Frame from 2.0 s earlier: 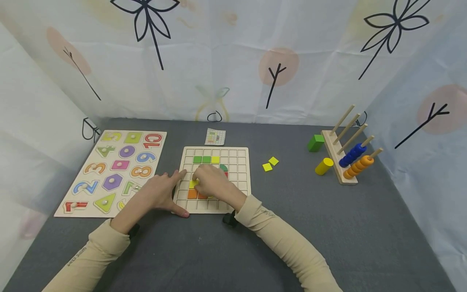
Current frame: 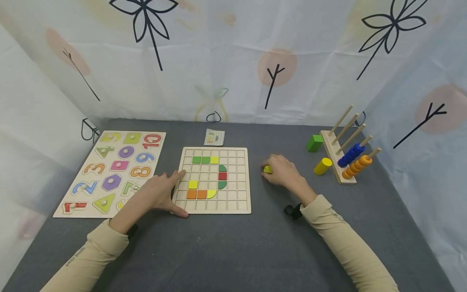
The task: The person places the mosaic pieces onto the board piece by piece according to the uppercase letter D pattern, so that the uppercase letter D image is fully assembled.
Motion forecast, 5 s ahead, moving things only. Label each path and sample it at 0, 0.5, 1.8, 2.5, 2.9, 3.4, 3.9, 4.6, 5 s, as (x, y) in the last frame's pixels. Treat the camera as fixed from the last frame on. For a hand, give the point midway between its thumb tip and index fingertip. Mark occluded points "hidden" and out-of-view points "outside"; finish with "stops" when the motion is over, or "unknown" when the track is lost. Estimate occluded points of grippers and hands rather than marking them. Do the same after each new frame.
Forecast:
yellow square tile: (268, 170) (268, 169) (261, 172) (253, 174) (244, 174) (225, 173) (201, 177) (194, 175) (194, 176)
right hand: (261, 172) (265, 171) (259, 173) (251, 176) (242, 175) (222, 174) (199, 179) (192, 177) (195, 176)

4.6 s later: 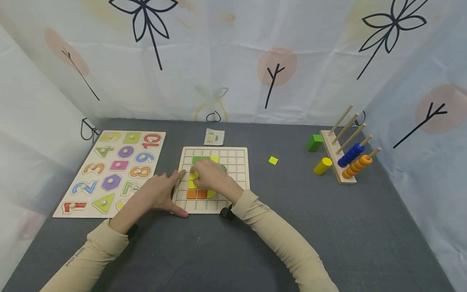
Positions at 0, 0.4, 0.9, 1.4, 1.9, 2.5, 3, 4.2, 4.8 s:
yellow square tile: (273, 161) (273, 161) (273, 161) (273, 161) (273, 161) (273, 160) (273, 160) (270, 160) (252, 159)
right hand: (191, 177) (195, 176) (194, 175) (199, 171) (225, 160) (263, 157) (270, 160) (268, 161) (249, 159)

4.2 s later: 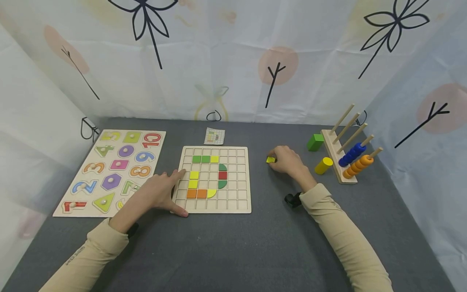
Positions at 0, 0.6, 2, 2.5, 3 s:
yellow square tile: (271, 160) (253, 158) (195, 167) stops
right hand: (268, 160) (249, 158) (192, 168) stops

